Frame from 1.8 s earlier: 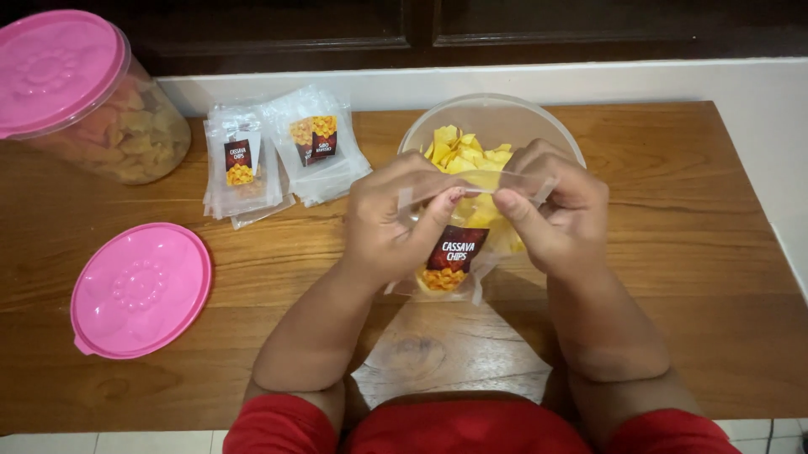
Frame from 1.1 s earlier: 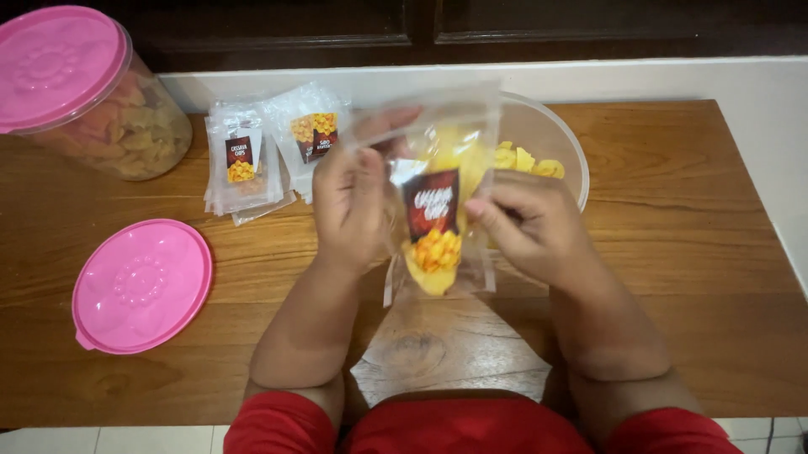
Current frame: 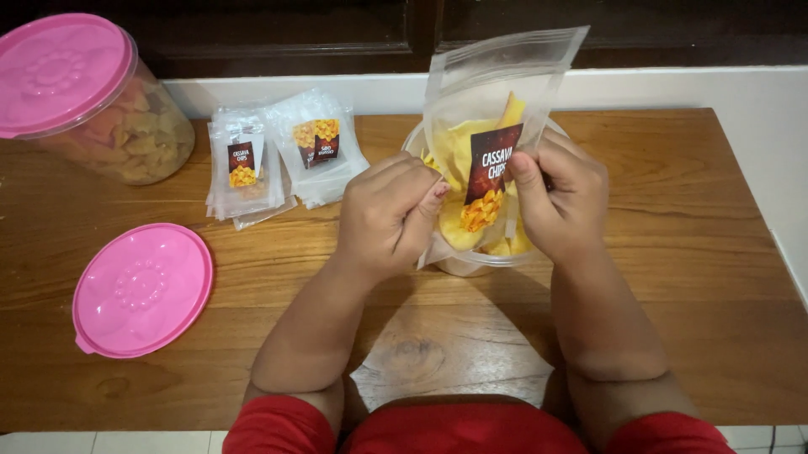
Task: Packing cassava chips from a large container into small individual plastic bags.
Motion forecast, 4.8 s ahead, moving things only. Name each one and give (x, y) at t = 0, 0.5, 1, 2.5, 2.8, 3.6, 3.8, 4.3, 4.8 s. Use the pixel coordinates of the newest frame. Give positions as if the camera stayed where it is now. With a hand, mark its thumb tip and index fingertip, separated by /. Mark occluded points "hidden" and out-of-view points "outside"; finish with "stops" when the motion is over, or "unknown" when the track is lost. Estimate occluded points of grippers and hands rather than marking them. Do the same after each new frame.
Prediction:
filled clear cassava chips bag: (489, 154) (490, 158) (498, 173) (481, 157) (485, 152) (433, 138) (450, 146) (470, 156) (475, 159)
left hand: (441, 184)/(438, 206) (427, 171)/(429, 203) (442, 176)/(446, 170) (436, 173)/(440, 187) (446, 175)/(443, 187) (461, 205)/(470, 219) (422, 171)/(429, 107) (413, 160)/(424, 173) (413, 162)/(421, 178)
right hand: (516, 149)/(506, 185) (525, 176)/(518, 212) (527, 219)/(528, 238) (502, 195)/(514, 166) (517, 176)/(533, 177) (472, 221)/(463, 194) (489, 183)/(511, 132) (506, 173)/(554, 133) (508, 178)/(529, 151)

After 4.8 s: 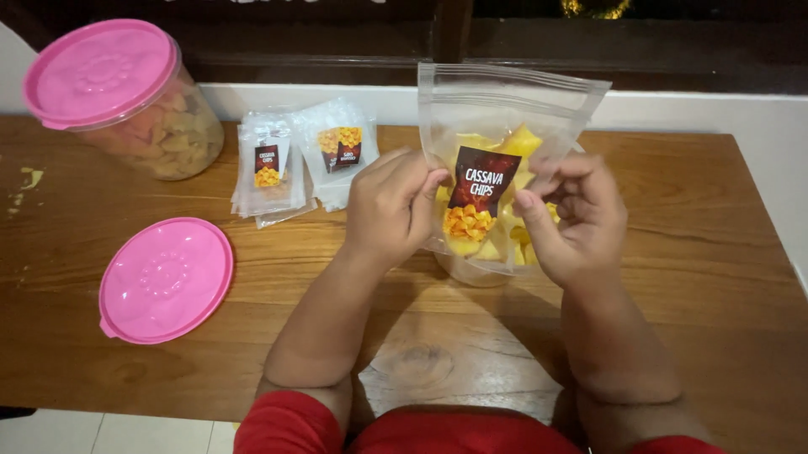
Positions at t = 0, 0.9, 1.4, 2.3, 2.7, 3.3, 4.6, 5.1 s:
filled clear cassava chips bag: (495, 170) (500, 176) (474, 173) (194, 189) (197, 189) (208, 206) stops
clear labeled zip bag: (345, 154) (345, 154) (345, 154) (345, 154) (345, 154) (352, 155) (499, 147) (511, 144)
left hand: (436, 170)/(442, 186) (440, 178)/(443, 198) (417, 155)/(423, 156) (164, 203)/(181, 198) (212, 144)/(205, 145) (380, 198)/(370, 159) (427, 179)/(425, 118) (414, 150)/(409, 139)
right hand: (526, 190)/(547, 165) (522, 181)/(520, 201) (524, 211)/(528, 224) (630, 187)/(612, 192) (617, 182)/(601, 190) (605, 194)/(598, 197) (568, 177)/(567, 162) (578, 152)/(677, 84)

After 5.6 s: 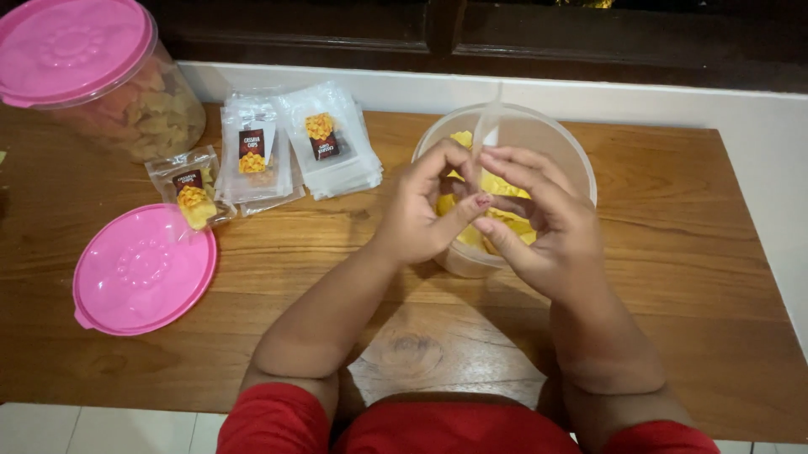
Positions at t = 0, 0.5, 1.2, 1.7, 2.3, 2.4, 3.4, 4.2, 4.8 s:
clear labeled zip bag: (484, 158) (462, 167) (454, 175) (466, 167) (473, 149) (473, 147) (484, 192) (453, 196) (440, 180)
left hand: (489, 195)/(472, 186) (487, 200)/(463, 192) (489, 204)/(439, 199) (482, 193)/(455, 200) (472, 191)/(465, 209) (477, 201)/(472, 215) (414, 157)/(454, 119) (491, 240)/(461, 147) (472, 265)/(431, 136)
right hand: (479, 219)/(488, 164) (491, 217)/(490, 168) (487, 225)/(492, 171) (485, 213)/(491, 164) (510, 175)/(491, 208) (519, 173)/(483, 201) (515, 243)/(521, 171) (557, 183)/(554, 182) (481, 192)/(493, 145)

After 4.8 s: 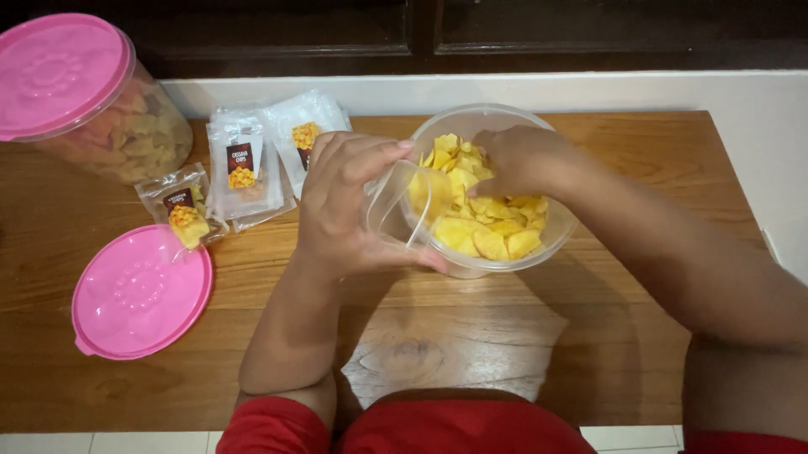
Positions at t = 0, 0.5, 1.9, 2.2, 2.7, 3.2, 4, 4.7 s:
clear labeled zip bag: (407, 204) (416, 208) (435, 201) (436, 197) (435, 188) (442, 199) stops
handful of yellow cassava chips: hidden hidden hidden hidden (514, 157) (506, 172) (487, 184) (483, 184)
left hand: (456, 277)/(402, 152) (463, 277)/(422, 158) (470, 272)/(445, 149) (469, 268)/(446, 146) (471, 247)/(441, 139) (485, 253)/(454, 143) (490, 251)/(461, 145) (490, 245)/(457, 141)
right hand: (466, 196)/(476, 147) (469, 198)/(468, 147) (468, 205)/(455, 167) (470, 205)/(464, 173) (509, 169)/(509, 148) (495, 184)/(498, 153) (484, 197)/(480, 146) (493, 193)/(481, 173)

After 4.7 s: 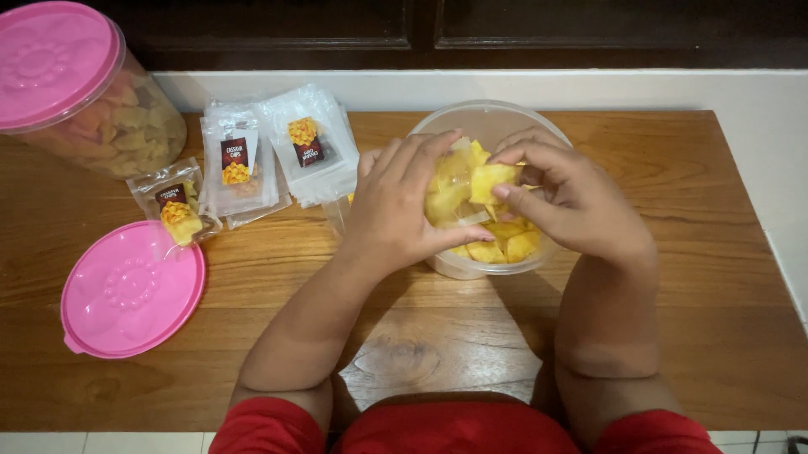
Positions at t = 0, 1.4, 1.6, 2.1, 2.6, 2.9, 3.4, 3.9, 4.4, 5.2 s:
clear labeled zip bag: (442, 192) (330, 181) (401, 182) (444, 199) (408, 171) (415, 169) (419, 169) (419, 165) (417, 166) (417, 175)
handful of yellow cassava chips: (486, 182) (353, 207) hidden hidden hidden hidden hidden hidden hidden hidden
yellow cassava chip: hidden hidden (496, 170) (487, 188) hidden hidden hidden hidden hidden hidden
left hand: (492, 245)/(460, 137) (342, 171)/(316, 92) (450, 247)/(408, 134) (482, 273)/(466, 150) (461, 240)/(412, 113) (463, 237)/(419, 112) (461, 217)/(416, 122) (458, 215)/(414, 121) (456, 217)/(412, 119) (458, 229)/(419, 118)
right hand: (497, 192)/(485, 171) (503, 201)/(504, 172) (515, 183)/(539, 169) (520, 192)/(516, 202) (494, 189)/(494, 181) (481, 218)/(467, 152) (480, 217)/(466, 173) (486, 199)/(473, 155) (473, 168)/(458, 152) (489, 151)/(482, 140)

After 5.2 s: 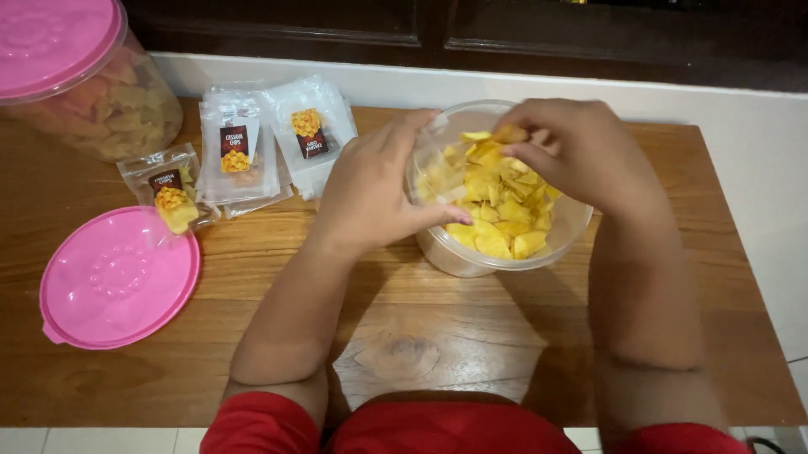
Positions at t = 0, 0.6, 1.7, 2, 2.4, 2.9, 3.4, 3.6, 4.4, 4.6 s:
clear labeled zip bag: (434, 170) (456, 179) (462, 183) (459, 184) (451, 181) (445, 192) (364, 173) (369, 179) (383, 177) (382, 169)
small bunch of yellow cassava chips: (497, 136) (506, 162) (489, 185) (478, 189) (455, 188) (451, 195) (369, 173) (373, 179) hidden hidden
pinch of yellow cassava chips: hidden hidden hidden hidden hidden hidden hidden hidden (532, 163) (558, 159)
left hand: (472, 225)/(439, 114) (494, 243)/(471, 117) (494, 251)/(480, 129) (494, 250)/(484, 129) (490, 251)/(481, 128) (489, 251)/(484, 142) (348, 256)/(383, 91) (360, 260)/(384, 93) (390, 213)/(408, 93) (403, 199)/(396, 80)
right hand: (503, 150)/(497, 139) (516, 178)/(516, 160) (512, 168)/(499, 172) (516, 174)/(507, 176) (525, 193)/(480, 192) (494, 212)/(458, 211) (496, 168)/(518, 176) (492, 202)/(478, 161) (541, 164)/(546, 150) (563, 158)/(578, 144)

